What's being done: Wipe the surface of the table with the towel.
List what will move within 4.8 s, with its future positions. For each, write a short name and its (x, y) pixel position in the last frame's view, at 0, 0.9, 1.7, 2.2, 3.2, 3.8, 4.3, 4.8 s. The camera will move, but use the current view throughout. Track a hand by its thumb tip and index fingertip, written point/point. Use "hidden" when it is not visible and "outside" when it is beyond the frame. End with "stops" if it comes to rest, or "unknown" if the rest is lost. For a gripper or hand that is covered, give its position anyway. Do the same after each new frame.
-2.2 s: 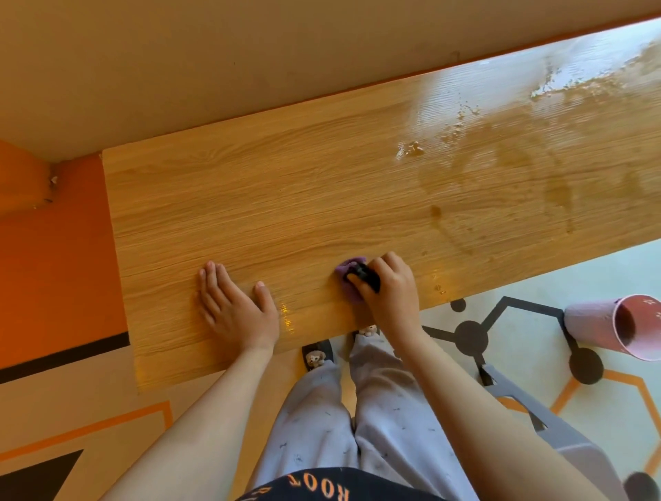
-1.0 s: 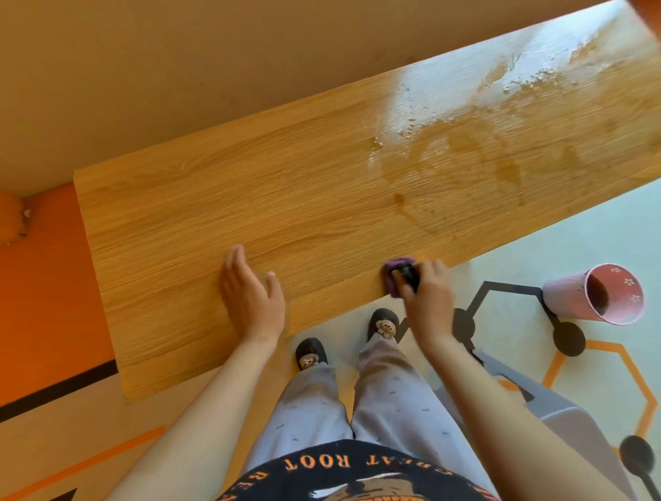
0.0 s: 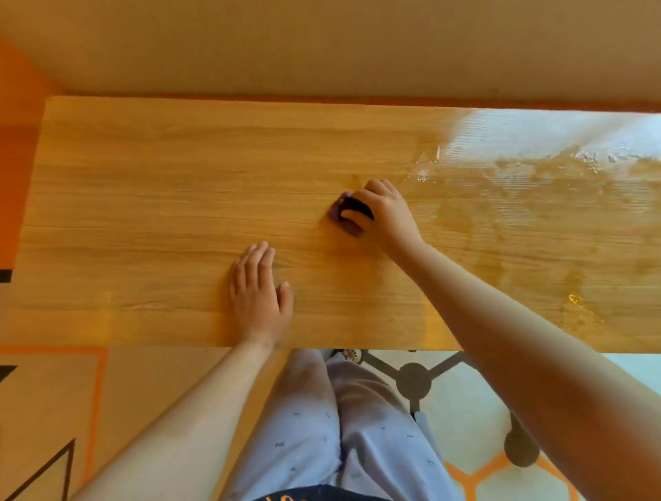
purple towel with black trim: (350, 213) (349, 120) (351, 108) (458, 119) (346, 190) (368, 214) (489, 242) (403, 274)
right hand: (349, 210)/(357, 204) (349, 110)/(357, 107) (351, 97)/(361, 93) (462, 112)/(472, 115) (348, 187)/(356, 182) (368, 220)/(377, 214) (491, 242)/(503, 245) (406, 277)/(417, 275)

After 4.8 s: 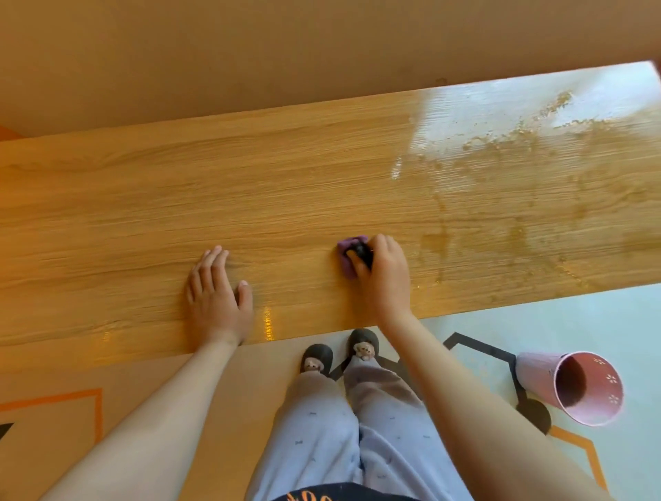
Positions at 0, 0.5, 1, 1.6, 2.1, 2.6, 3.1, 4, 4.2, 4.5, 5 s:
purple towel with black trim: (354, 254) (305, 293) (356, 309) (450, 305) (436, 244) (441, 267) (412, 150) (409, 88) (437, 91) (535, 85) (444, 123)
left hand: (241, 285)/(225, 254) (241, 284)/(225, 255) (240, 285)/(224, 255) (345, 273)/(328, 243) (366, 262)/(344, 238) stops
right hand: (358, 257)/(367, 252) (310, 299)/(319, 294) (358, 313)/(368, 312) (451, 304)/(465, 309) (437, 242)/(442, 235) (442, 266)/(439, 255) (411, 147)/(417, 143) (410, 80)/(413, 75) (440, 81)/(446, 82) (540, 76)/(550, 79) (451, 118)/(456, 114)

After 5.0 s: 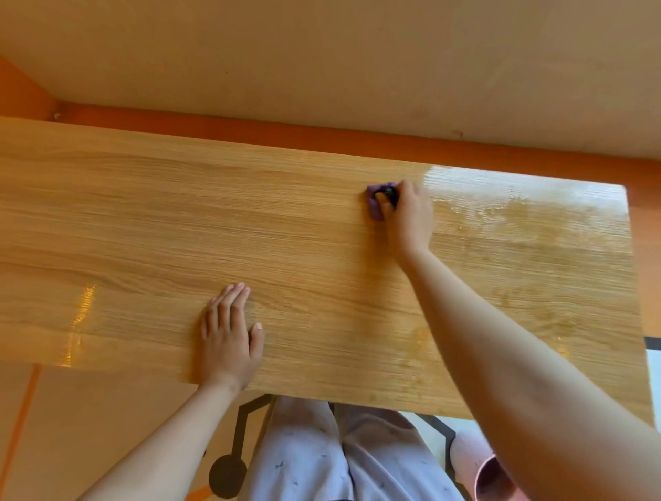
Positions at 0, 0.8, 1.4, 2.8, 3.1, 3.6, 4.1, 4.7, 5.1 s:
purple towel with black trim: (381, 199) (419, 232) (365, 247) (329, 325) (457, 360) (333, 363) (377, 385) (498, 398) (488, 362)
left hand: (256, 323)/(244, 291) (256, 325)/(245, 292) (255, 325)/(244, 291) (255, 325)/(244, 291) (254, 325)/(244, 291) (255, 324)/(245, 290) (254, 324)/(243, 291) (408, 337)/(399, 295) (444, 313)/(426, 280)
right hand: (387, 197)/(396, 193) (424, 228)/(434, 229) (370, 248)/(377, 244) (331, 330)/(345, 331) (460, 357)/(473, 367) (333, 368)/(347, 373) (379, 391)/(392, 392) (501, 399)/(517, 409) (491, 356)/(496, 350)

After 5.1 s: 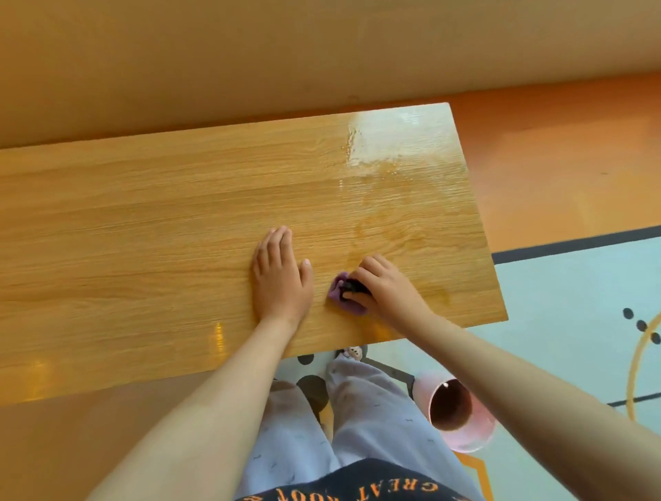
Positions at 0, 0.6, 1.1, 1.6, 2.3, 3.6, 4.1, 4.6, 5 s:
purple towel with black trim: (349, 293) (357, 264) (339, 129) (426, 112) (403, 138) (357, 214) (380, 231) (462, 237) (358, 272)
right hand: (347, 287)/(357, 281) (355, 259)/(362, 254) (338, 123)/(347, 123) (429, 105)/(438, 108) (406, 132)/(414, 137) (361, 213)/(372, 211) (383, 233)/(390, 232) (465, 232)/(475, 240) (359, 277)/(373, 276)

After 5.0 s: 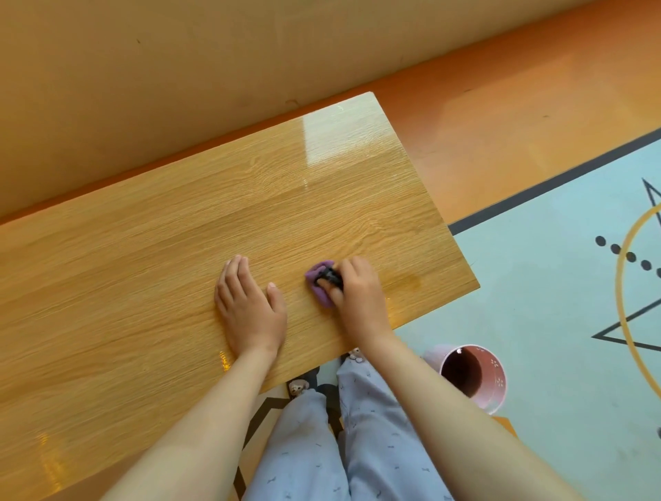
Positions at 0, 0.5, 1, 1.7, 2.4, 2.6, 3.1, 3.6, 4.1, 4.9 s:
purple towel with black trim: (323, 281) (372, 280) (445, 282) (403, 308) (442, 244) (392, 168) (417, 190) (366, 99) (386, 185) (245, 364)
left hand: (268, 285)/(242, 261) (273, 282)/(242, 261) (272, 283)/(242, 262) (273, 283)/(241, 262) (348, 247)/(319, 230) (349, 247)/(318, 230) (350, 247)/(319, 233) (349, 247)/(319, 233) (350, 248)/(321, 232) (226, 412)/(204, 378)
right hand: (326, 285)/(339, 281) (372, 280)/(383, 281) (445, 279)/(456, 285) (405, 309)/(415, 309) (443, 239)/(448, 235) (392, 164)/(398, 162) (416, 189)/(418, 182) (366, 93)/(372, 89) (387, 184)/(391, 178) (248, 364)/(258, 353)

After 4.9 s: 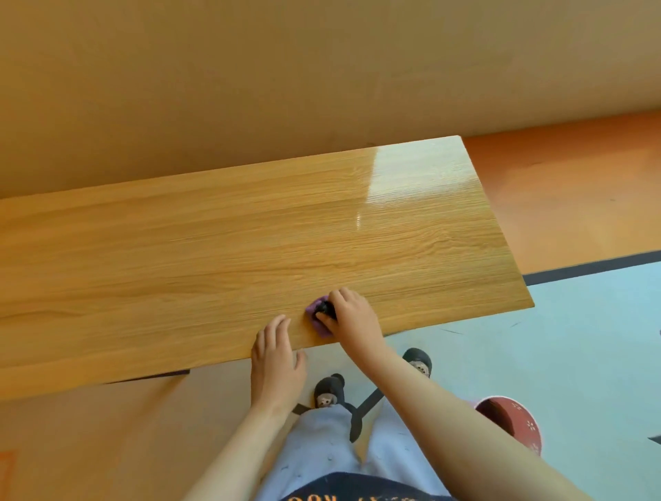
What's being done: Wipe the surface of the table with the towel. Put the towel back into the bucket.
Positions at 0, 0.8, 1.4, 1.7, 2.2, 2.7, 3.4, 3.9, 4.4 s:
purple towel with black trim: (321, 314) (520, 323) (546, 317) (567, 316) (567, 323) (526, 320) outside outside (510, 415)
left hand: (299, 348)/(287, 316) (497, 310)/(526, 281) (522, 303)/(525, 301) (544, 298)/(531, 297) (557, 276)/(537, 279) (521, 276)/(505, 283) outside outside (501, 395)/(499, 401)
right hand: (324, 314)/(334, 308) (535, 297)/(502, 315) (587, 283)/(574, 287) (614, 274)/(589, 279) (650, 294)/(539, 264) (577, 320)/(583, 319) outside outside (519, 420)/(526, 422)

